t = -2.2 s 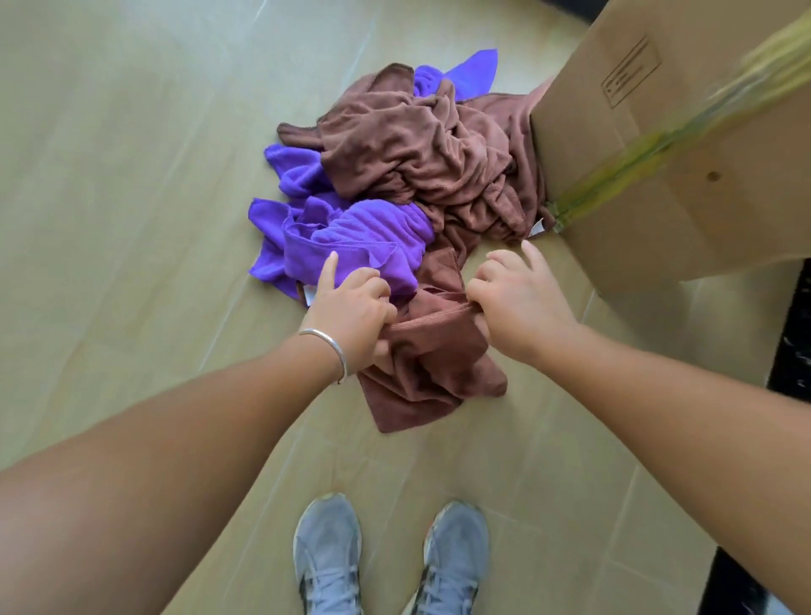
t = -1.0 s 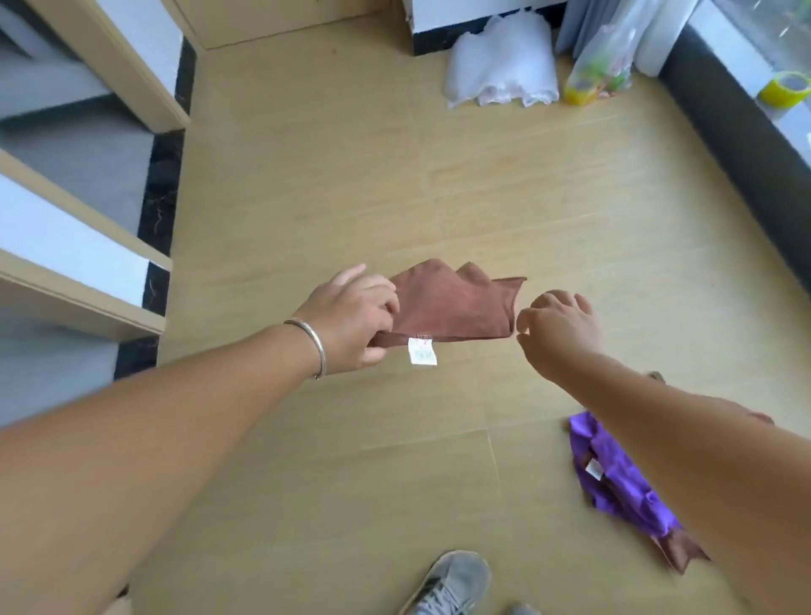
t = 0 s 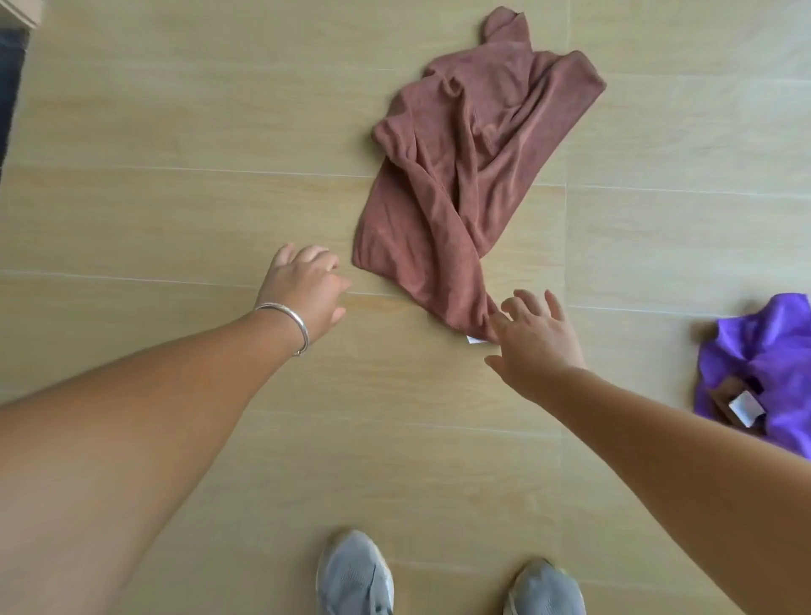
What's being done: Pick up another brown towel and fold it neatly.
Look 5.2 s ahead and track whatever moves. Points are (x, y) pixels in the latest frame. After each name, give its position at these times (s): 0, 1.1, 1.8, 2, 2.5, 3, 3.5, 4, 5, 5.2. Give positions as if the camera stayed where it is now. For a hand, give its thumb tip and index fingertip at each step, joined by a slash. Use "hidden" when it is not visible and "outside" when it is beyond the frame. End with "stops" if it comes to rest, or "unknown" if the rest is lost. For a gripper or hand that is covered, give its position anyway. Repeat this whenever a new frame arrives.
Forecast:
brown towel: (463, 171) (480, 185) outside outside (639, 243) (498, 418) (466, 371) (466, 367) (473, 263) (477, 261)
left hand: (342, 308)/(347, 283) (210, 281)/(216, 265) unknown
right hand: (483, 356)/(488, 316) (779, 307)/(723, 306) unknown

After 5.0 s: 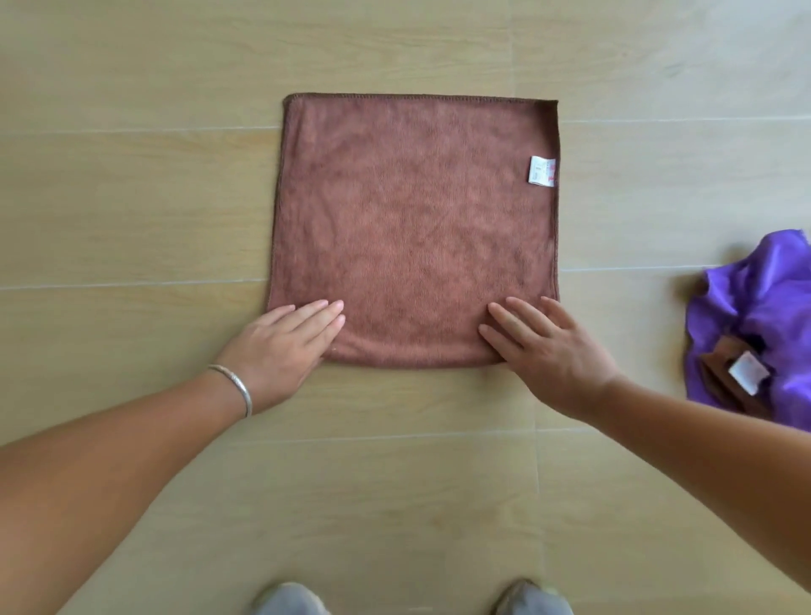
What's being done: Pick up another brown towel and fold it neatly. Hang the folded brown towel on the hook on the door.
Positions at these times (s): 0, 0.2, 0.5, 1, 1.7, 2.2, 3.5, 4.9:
brown towel: (416, 231) (418, 221) (426, 212) hidden hidden hidden hidden hidden
left hand: (316, 348)/(328, 320) (298, 336)/(308, 286) (83, 138)/(110, 103) unknown
right hand: (523, 357)/(497, 326) (549, 336)/(538, 296) outside/(761, 100) unknown

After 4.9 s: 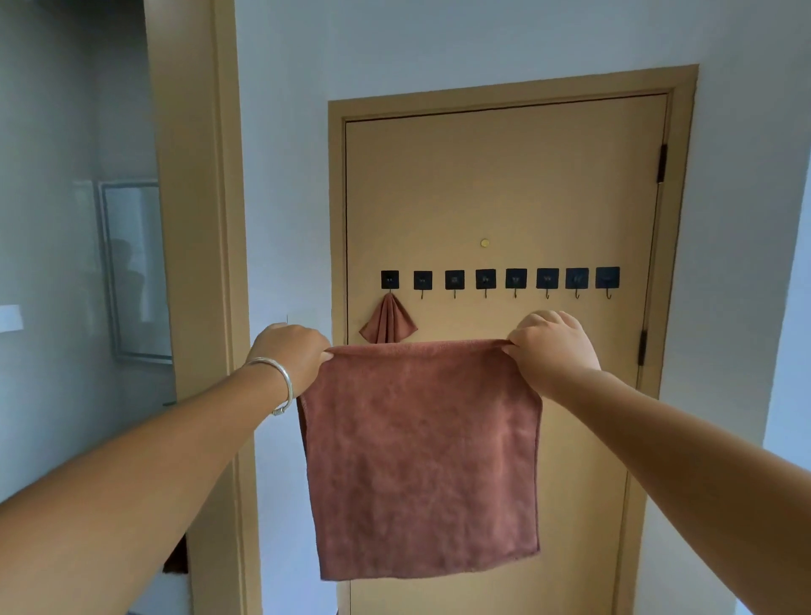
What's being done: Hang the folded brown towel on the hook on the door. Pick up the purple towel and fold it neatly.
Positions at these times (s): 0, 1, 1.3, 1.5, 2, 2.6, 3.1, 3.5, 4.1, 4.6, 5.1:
brown towel: (422, 457) (391, 337) (402, 334) (410, 326) (414, 330) (416, 339) (421, 339) (421, 339) hidden hidden hidden
left hand: (327, 341)/(315, 364) (352, 299)/(367, 300) (377, 295)/(387, 298) (384, 291)/(405, 284) (401, 298)/(412, 296) (411, 324)/(409, 322) (457, 290)/(459, 283) (533, 303)/(536, 279) (609, 341)/(630, 311) (604, 415)/(661, 369) outside
right hand: (505, 342)/(509, 345) (455, 305)/(441, 304) (450, 299)/(439, 299) (447, 292)/(433, 288) (439, 296)/(436, 297) (429, 329)/(428, 319) (476, 295)/(476, 286) (549, 305)/(561, 284) (628, 363)/(663, 336) (576, 453)/(619, 424) outside

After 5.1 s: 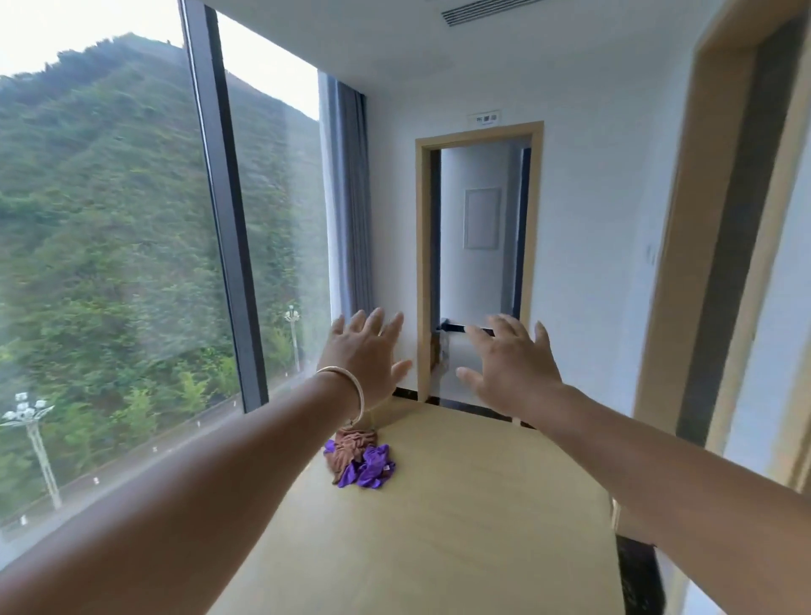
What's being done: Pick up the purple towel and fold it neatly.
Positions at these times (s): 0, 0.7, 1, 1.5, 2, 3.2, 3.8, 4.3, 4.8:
left hand: (415, 357)/(402, 305) (513, 328)/(507, 296) (503, 300)/(499, 274) (510, 295)/(507, 274) (519, 281)/(516, 265) (476, 275)/(473, 265) (411, 296)/(401, 289) (382, 334)/(370, 332) (377, 397)/(367, 400)
right hand: (460, 361)/(470, 319) (547, 329)/(557, 306) (539, 304)/(550, 286) (536, 294)/(543, 280) (543, 282)/(548, 271) (494, 273)/(496, 267) (425, 290)/(419, 285) (392, 321)/(384, 318) (380, 380)/(371, 381)

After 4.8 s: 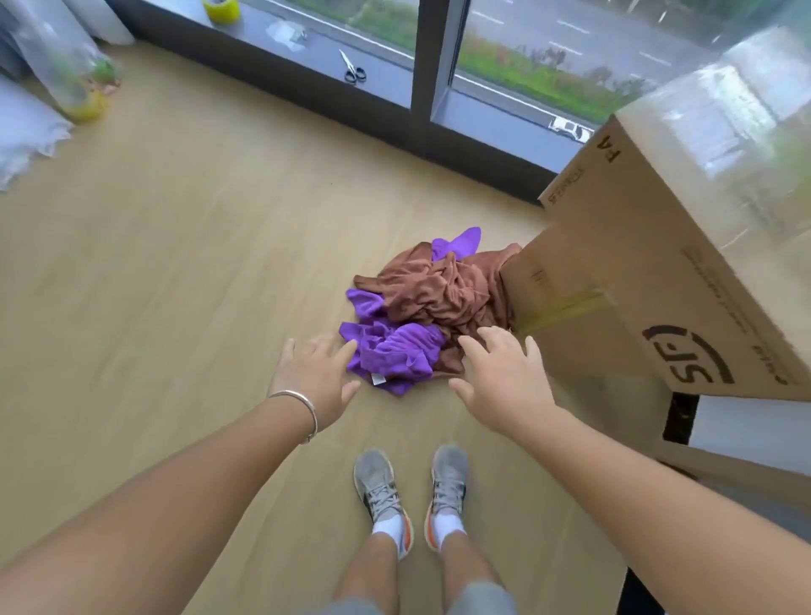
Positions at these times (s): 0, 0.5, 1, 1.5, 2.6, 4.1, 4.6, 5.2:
purple towel: (403, 353) (403, 353) (403, 358) (359, 334) (126, 425) outside (45, 571) (301, 500)
left hand: (359, 375)/(353, 335) (342, 361)/(332, 342) (345, 336)/(343, 327) (306, 330)/(306, 325) (52, 572)/(58, 565) outside outside outside
right hand: (452, 377)/(464, 333) (377, 354)/(380, 337) (346, 326)/(344, 322) (300, 308)/(298, 306) (186, 364)/(183, 361) outside (126, 454)/(152, 438) (402, 463)/(405, 461)

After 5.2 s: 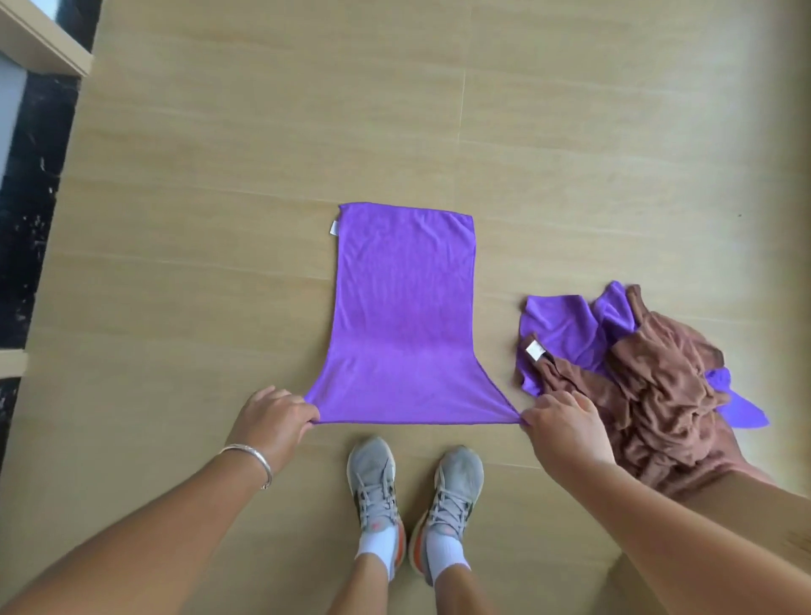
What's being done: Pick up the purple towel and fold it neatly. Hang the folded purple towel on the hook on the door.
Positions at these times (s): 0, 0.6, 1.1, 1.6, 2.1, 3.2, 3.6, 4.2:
purple towel: (405, 317) (403, 304) (403, 299) (404, 267) (404, 275) (429, 210) hidden hidden
left hand: (306, 435)/(308, 434) (333, 247)/(341, 243) (367, 258)/(366, 235) (387, 276)/(379, 247) (371, 346)/(373, 317) (253, 123)/(277, 126) unknown
right hand: (527, 435)/(532, 439) (493, 254)/(495, 257) (458, 252)/(461, 235) (426, 281)/(429, 256) (436, 352)/(431, 325) (584, 154)/(568, 117) unknown

